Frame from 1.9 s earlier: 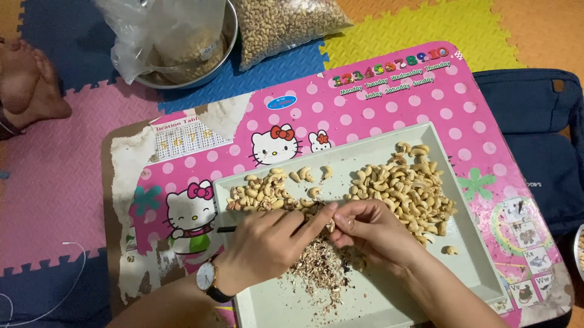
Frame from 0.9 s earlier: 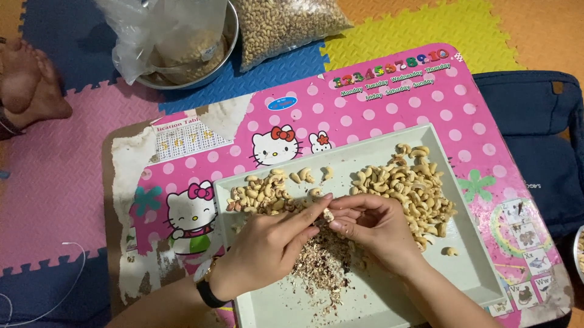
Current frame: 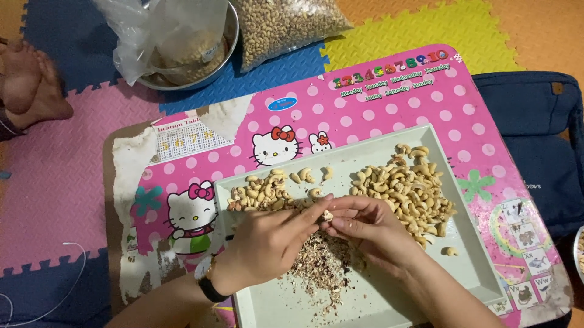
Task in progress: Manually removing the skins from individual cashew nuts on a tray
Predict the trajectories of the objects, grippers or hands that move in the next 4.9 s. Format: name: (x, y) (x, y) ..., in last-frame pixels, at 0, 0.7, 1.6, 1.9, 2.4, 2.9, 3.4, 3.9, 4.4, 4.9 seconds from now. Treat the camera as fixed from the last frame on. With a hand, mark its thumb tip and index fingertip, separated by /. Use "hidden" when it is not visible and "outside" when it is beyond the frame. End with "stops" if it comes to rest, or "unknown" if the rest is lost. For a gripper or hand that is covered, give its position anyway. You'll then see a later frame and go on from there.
small black-handled knife: (227, 238) (319, 221) (318, 222) (318, 222) (316, 218) (273, 230) (228, 242) stops
left hand: (312, 224)/(328, 196) (307, 226)/(327, 198) (308, 229)/(328, 202) (308, 228)/(327, 203) (298, 227)/(327, 201) (308, 226)/(324, 193) (308, 231)/(329, 202) (299, 227)/(331, 210) (308, 234)/(333, 211) (302, 229)/(334, 216)
right hand: (339, 225)/(329, 208) (336, 224)/(329, 214) (337, 224)/(332, 220) (338, 224)/(332, 218) (337, 227)/(331, 214) (340, 219)/(331, 208) (339, 219)/(336, 209) (338, 223)/(338, 216) stops

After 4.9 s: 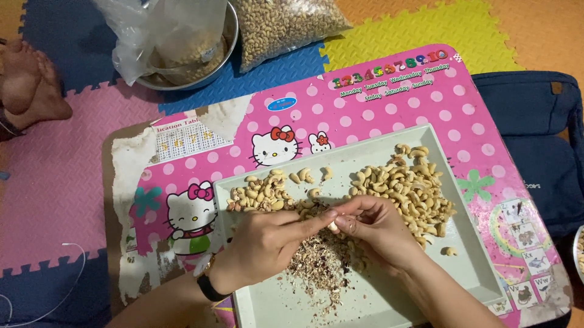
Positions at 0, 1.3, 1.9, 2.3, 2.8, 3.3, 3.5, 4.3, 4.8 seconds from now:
small black-handled knife: (229, 240) hidden (319, 222) (224, 236) (317, 220) (224, 237) (222, 234) (277, 204) (294, 207)
left hand: (301, 230)/(333, 217) (308, 228)/(323, 204) (307, 228)/(325, 199) (301, 223)/(327, 201) (307, 227)/(326, 201) (310, 228)/(326, 199) (300, 217)/(326, 197) (281, 209)/(279, 202) (307, 226)/(309, 215)
right hand: (339, 225)/(336, 217) (338, 227)/(333, 208) (334, 232)/(330, 208) (334, 233)/(332, 214) (335, 236)/(328, 212) (335, 233)/(328, 211) (334, 236)/(330, 215) (391, 208)/(397, 197) (338, 228)/(322, 205)

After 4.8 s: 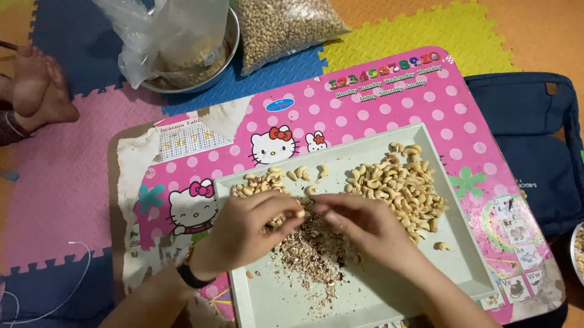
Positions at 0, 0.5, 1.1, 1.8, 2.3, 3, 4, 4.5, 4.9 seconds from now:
small black-handled knife: (287, 200) (307, 203) (229, 229) stops
cashew nut: (299, 214) (322, 213) (322, 208) (321, 210) (321, 213) (322, 215) (322, 217) (324, 211) (326, 214)
left hand: (299, 218)/(300, 208) (308, 223)/(303, 199) (304, 214)/(321, 184) (301, 214)/(320, 191) (304, 218)/(321, 194) (302, 220)/(323, 201) (292, 218)/(322, 201) (304, 221)/(326, 191) (304, 223)/(326, 195)
right hand: (329, 221)/(315, 199) (331, 216)/(326, 207) (332, 220)/(324, 204) (328, 225)/(327, 211) (324, 229)/(328, 213) (324, 231)/(327, 212) (323, 232)/(326, 215) (334, 219)/(321, 203) (337, 219)/(325, 204)

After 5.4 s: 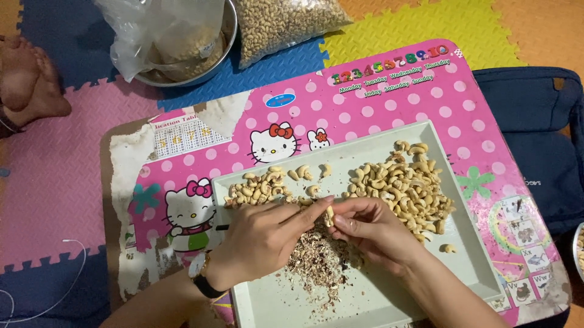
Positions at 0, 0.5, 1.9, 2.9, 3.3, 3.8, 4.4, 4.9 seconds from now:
small black-handled knife: (223, 228) (223, 231) hidden (225, 235) (223, 234) (225, 236) (291, 195) (284, 201)
left hand: (300, 222)/(330, 195) (305, 225)/(329, 197) (306, 226)/(328, 194) (309, 223)/(325, 196) (305, 221)/(323, 195) (306, 224)/(324, 199) (287, 204)/(297, 191) (283, 209)/(285, 201)
right hand: (339, 223)/(332, 213) (340, 222)/(332, 210) (341, 218)/(335, 205) (338, 223)/(326, 203) (332, 227)/(327, 207) (327, 231)/(332, 217) (384, 189)/(387, 183) (356, 205)/(350, 195)

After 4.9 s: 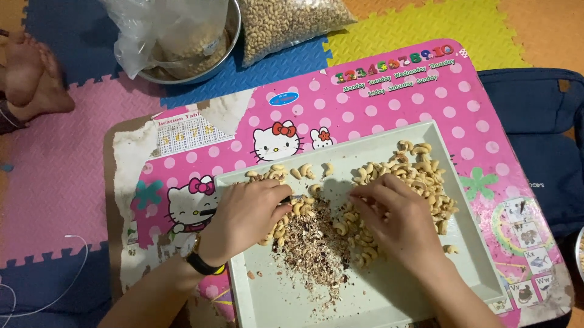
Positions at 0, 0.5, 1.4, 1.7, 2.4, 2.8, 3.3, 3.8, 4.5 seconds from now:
small black-handled knife: (285, 200) (284, 221) hidden hidden hidden (284, 238) (269, 233) (276, 241) (281, 241)
cashew nut: hidden hidden hidden hidden (312, 198) (303, 236) (311, 231) (305, 234) (305, 235)
left hand: (284, 207)/(286, 199) (295, 225)/(298, 214) unknown
right hand: (356, 205)/(351, 194) (329, 230)/(319, 209) (337, 248)/(335, 245) (337, 256)/(334, 252) (286, 296)/(283, 287) (310, 242)/(307, 228) (321, 238)/(315, 225) (314, 244)/(312, 228) (312, 246)/(309, 234)

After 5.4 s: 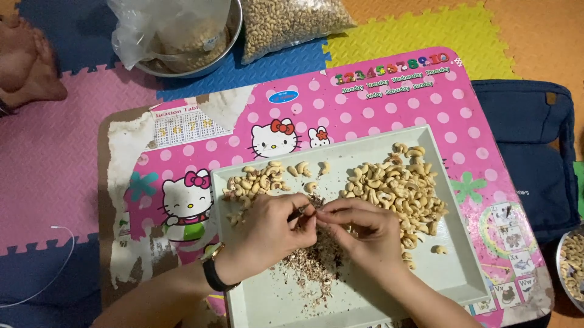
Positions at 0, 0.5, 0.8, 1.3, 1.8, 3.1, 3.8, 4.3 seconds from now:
small black-handled knife: (297, 213) (291, 206) (314, 200) (310, 198) (301, 200) (297, 198) (301, 211) (296, 200)
cashew nut: (317, 213) (318, 221) (358, 185) hidden hidden hidden hidden hidden
cashew nut: (310, 187) (310, 187) (315, 191) (323, 197) (331, 205) (329, 209) (331, 213) (335, 207)
left hand: (312, 224)/(309, 220) (311, 225)/(312, 224) (300, 199)/(305, 197) (304, 200)/(304, 200) (328, 206)/(327, 202) (324, 210)/(322, 212) (326, 213)/(324, 219) (324, 214)/(325, 211)
right hand: (324, 227)/(321, 221) (327, 227)/(327, 223) (361, 189)/(364, 182) (350, 192)/(359, 172) (332, 218)/(337, 199) (332, 224)/(332, 206) (331, 227)/(334, 210) (334, 219)/(336, 206)

